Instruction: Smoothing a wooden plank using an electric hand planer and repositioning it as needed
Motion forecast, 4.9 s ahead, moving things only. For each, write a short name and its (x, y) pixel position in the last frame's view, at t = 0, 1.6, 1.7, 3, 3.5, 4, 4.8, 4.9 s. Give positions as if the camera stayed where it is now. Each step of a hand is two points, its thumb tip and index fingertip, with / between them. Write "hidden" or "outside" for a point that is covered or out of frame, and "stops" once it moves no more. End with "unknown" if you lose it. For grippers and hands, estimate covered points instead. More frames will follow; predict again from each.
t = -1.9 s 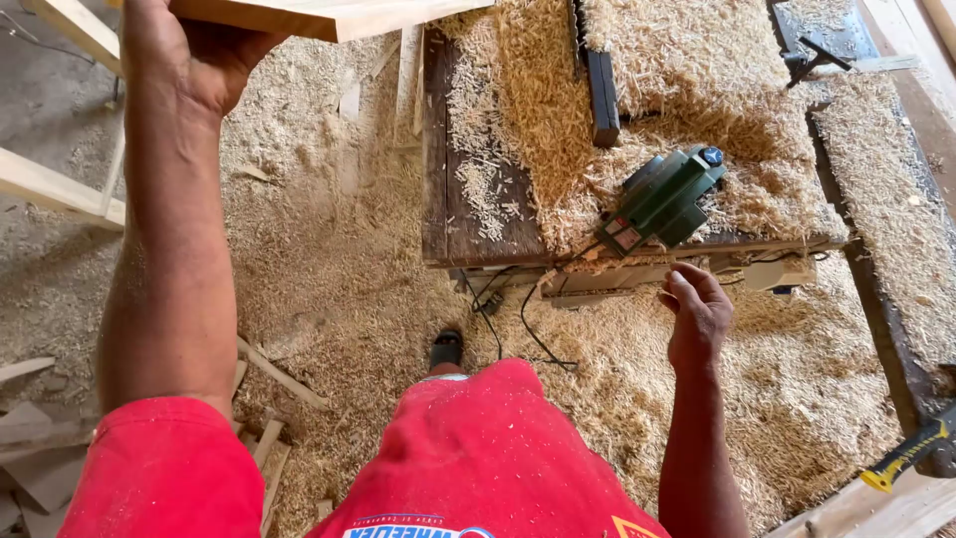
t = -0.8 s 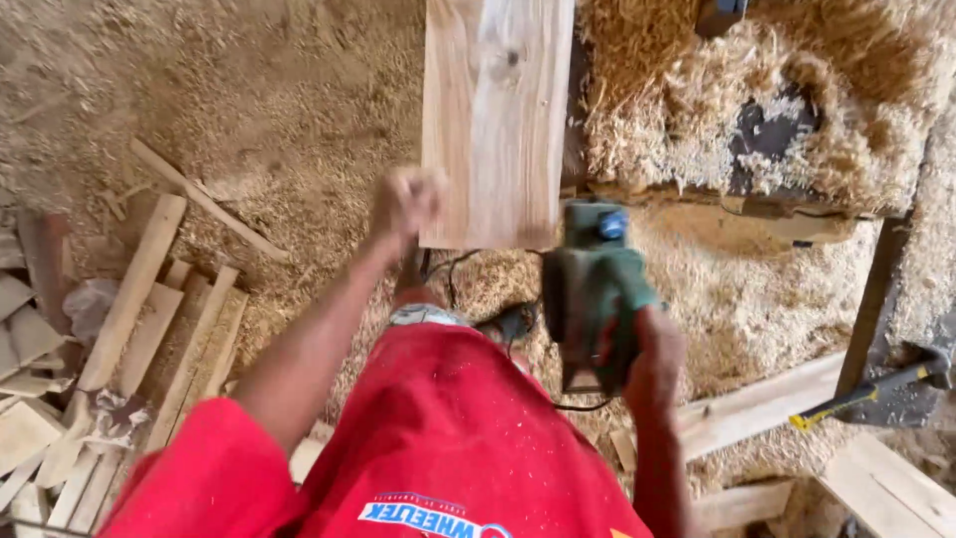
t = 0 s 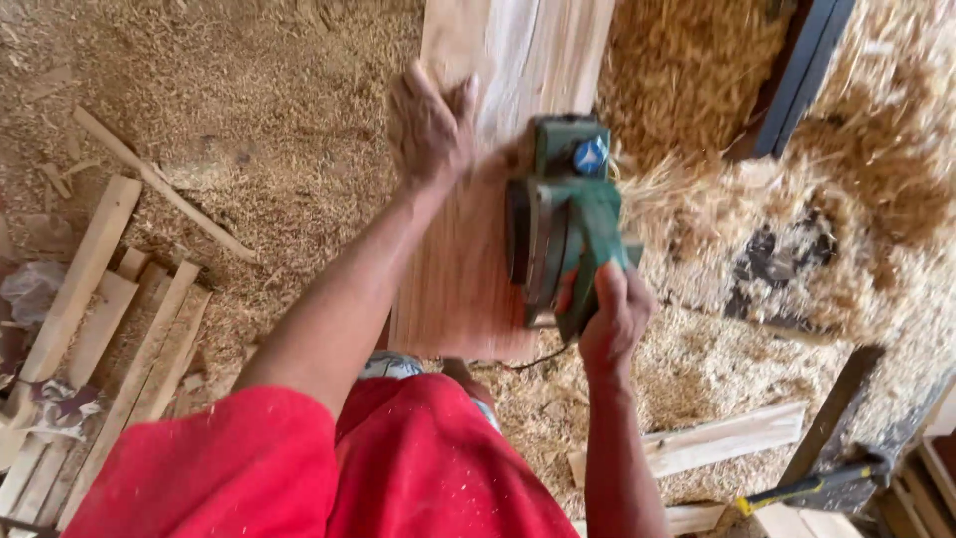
wide wooden plank: (505, 127) (492, 192) (491, 193) hidden (454, 290) (475, 199) (491, 164) (498, 149)
green electric hand planer: (568, 224) (513, 450) (520, 466) outside outside (547, 488) (471, 381) (458, 370)
left hand: (470, 79)/(430, 70) (439, 85)/(438, 86) (433, 73)/(435, 94) unknown
right hand: (610, 261)/(570, 274) (538, 505)/(519, 490) (545, 527)/(523, 510) outside outside (550, 520)/(567, 504) (496, 427)/(506, 420) (488, 418)/(496, 411)

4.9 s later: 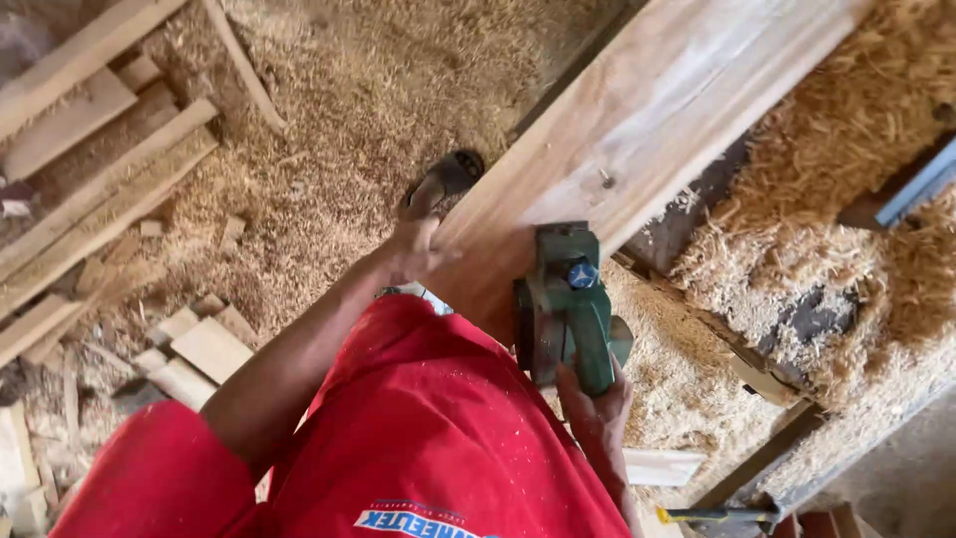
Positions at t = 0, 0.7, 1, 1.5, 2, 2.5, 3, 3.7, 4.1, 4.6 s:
wide wooden plank: (650, 134) (617, 170) (633, 142) (601, 178) (665, 131) (639, 141) (656, 152) (627, 149) (610, 179) (659, 162)
green electric hand planer: (568, 311) (528, 347) (518, 254) (514, 387) (553, 193) (533, 361) (538, 187) (491, 255) (502, 354) (546, 268)
left hand: (463, 247)/(440, 240) (438, 251)/(433, 229) (435, 257)/(434, 239) (438, 240)/(432, 225) (443, 264)/(441, 250) (447, 195)/(462, 192) (441, 208)/(457, 209) (438, 202)/(451, 197) (395, 206)/(455, 202) (434, 244)/(456, 230)
right hand: (562, 365)/(572, 362) (520, 399)/(529, 405) (518, 286)/(524, 295) (502, 432)/(513, 432) (553, 199)/(552, 233) (524, 407)/(536, 409) (539, 214)/(558, 214) (495, 287)/(501, 303) (506, 398)/(514, 403) (554, 315)/(561, 311)

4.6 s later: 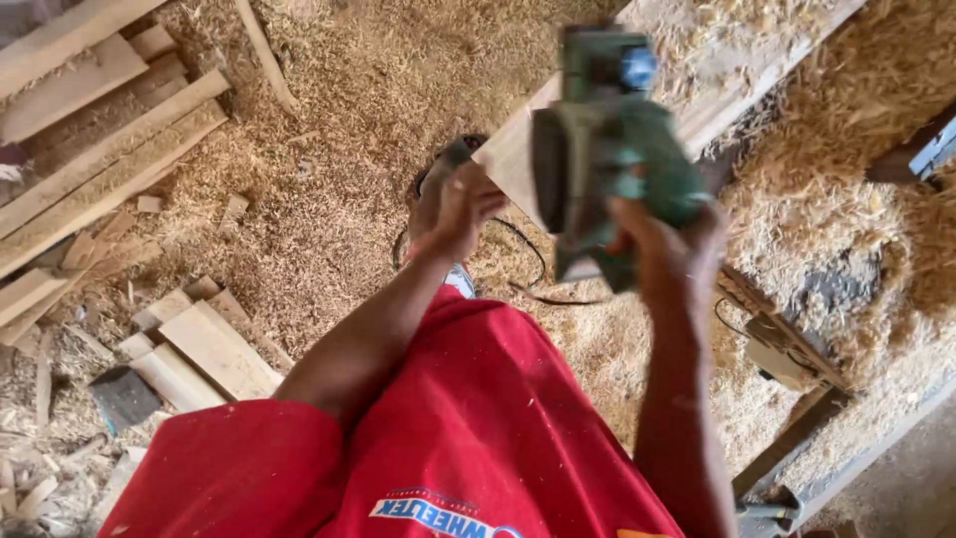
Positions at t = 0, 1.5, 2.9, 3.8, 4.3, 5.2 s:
wide wooden plank: (717, 67) (531, 167) (529, 156) (501, 164) (517, 165) (511, 153)
green electric hand planer: (609, 157) (727, 24) (620, 169) (579, 170) (557, 270) (537, 247)
left hand: (476, 161)/(491, 161) (366, 208)/(358, 222) (360, 201)/(358, 216) (368, 204)/(363, 213) (370, 197)/(363, 208) (369, 192)/(361, 203)
right hand: (616, 207)/(622, 206) (741, 19)/(723, 49) (597, 208)/(602, 227) (560, 202)/(570, 220) (537, 310)/(543, 321) (523, 287)/(531, 291)

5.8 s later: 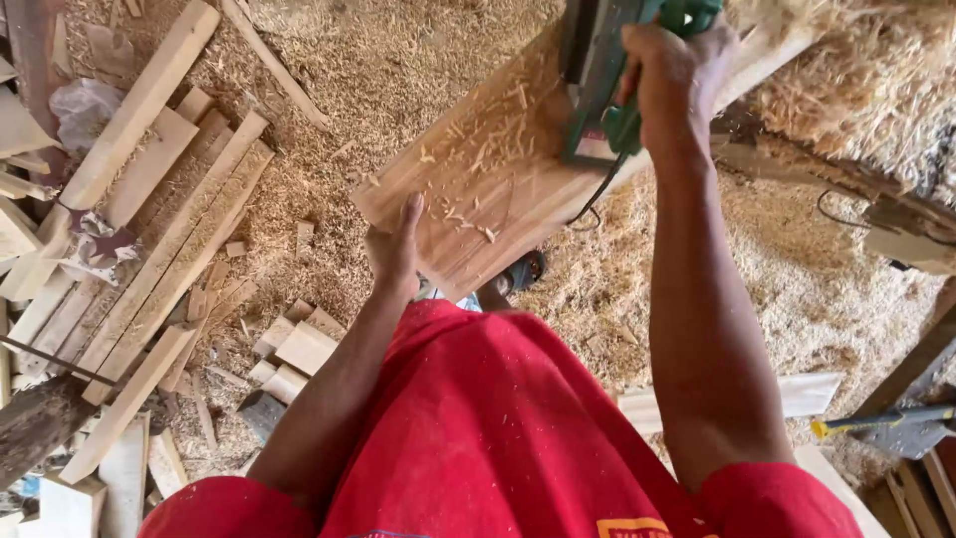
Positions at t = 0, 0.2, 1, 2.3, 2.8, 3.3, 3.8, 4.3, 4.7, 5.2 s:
wide wooden plank: (538, 134) (528, 127) (548, 116) (564, 127) (521, 143) (560, 134) (475, 164) (569, 137) (483, 175) (535, 154)
green electric hand planer: (624, 52) (590, 187) (675, 46) (517, 292) (600, 83) (518, 259) (534, 167) (483, 237) (548, 164) (555, 276)
left hand: (419, 201)/(419, 208) (418, 201)/(413, 214) (416, 203)/(408, 211) (422, 209)/(424, 213) (423, 211)/(420, 213) (417, 214)/(417, 216) (417, 212)/(419, 222) (418, 248)/(410, 220) (408, 225)/(423, 233) (391, 250)/(382, 235)
right hand: (630, 54)/(637, 60) (571, 226)/(603, 224) (674, 63)/(684, 76) (510, 347)/(520, 342) (589, 86)/(594, 109) (513, 312)/(525, 310) (520, 209)/(526, 224) (475, 293)/(498, 293) (528, 205)/(532, 227) (541, 320)/(555, 326)

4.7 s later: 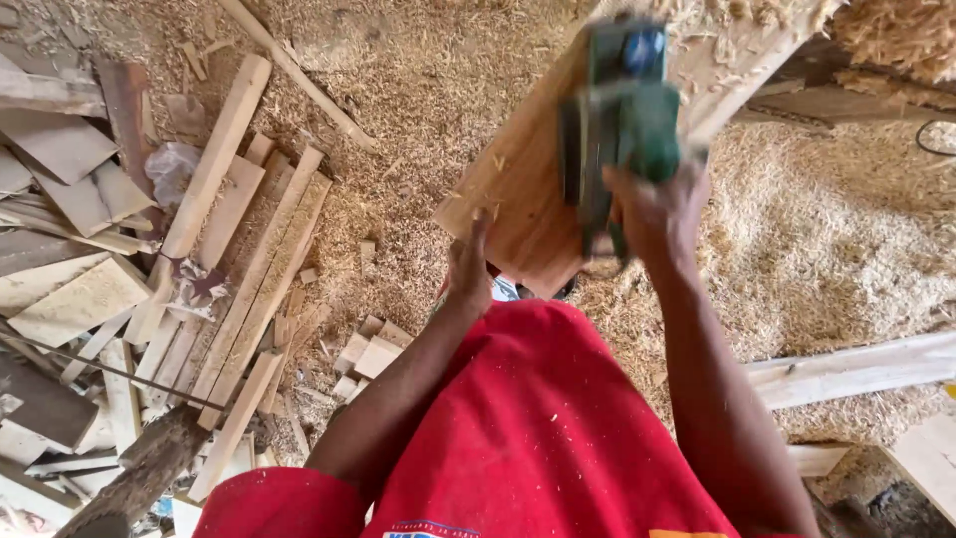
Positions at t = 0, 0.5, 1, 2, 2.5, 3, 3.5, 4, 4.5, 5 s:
wide wooden plank: (545, 157) (600, 124) (576, 129) outside (608, 8) outside outside outside outside outside
green electric hand planer: (623, 127) (639, 244) outside (818, 413) (763, 376) (632, 296) (592, 7) outside outside outside
left hand: (479, 218)/(492, 225) (470, 243)/(456, 231) (438, 243)/(443, 235) outside outside outside outside outside outside outside
right hand: (606, 173)/(613, 195) (631, 291)/(647, 295) outside (826, 427)/(824, 443) (765, 313)/(753, 318) (642, 317)/(639, 319) (622, 77)/(605, 60) outside outside outside

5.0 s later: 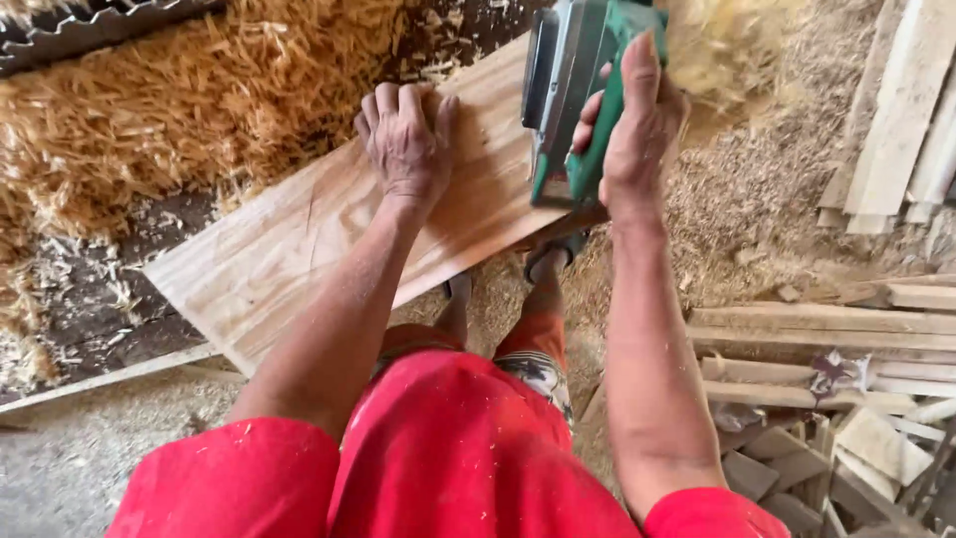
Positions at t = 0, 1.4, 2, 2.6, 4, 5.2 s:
wide wooden plank: (471, 157) (433, 186) (442, 161) (450, 164) (490, 176) (481, 152)
green electric hand planer: (586, 82) (531, 110) (476, 273) (444, 311) (657, 65) (553, 272)
left hand: (449, 98)/(426, 101) (423, 97)/(413, 102) (355, 192)/(316, 144) (344, 193)/(315, 148) (521, 70)/(505, 50) (475, 75)/(470, 61)
right hand: (643, 49)/(597, 79) (561, 101)/(539, 128) (477, 307)/(468, 329) (434, 373)/(441, 390) (676, 78)/(645, 108) (558, 325)/(541, 325)

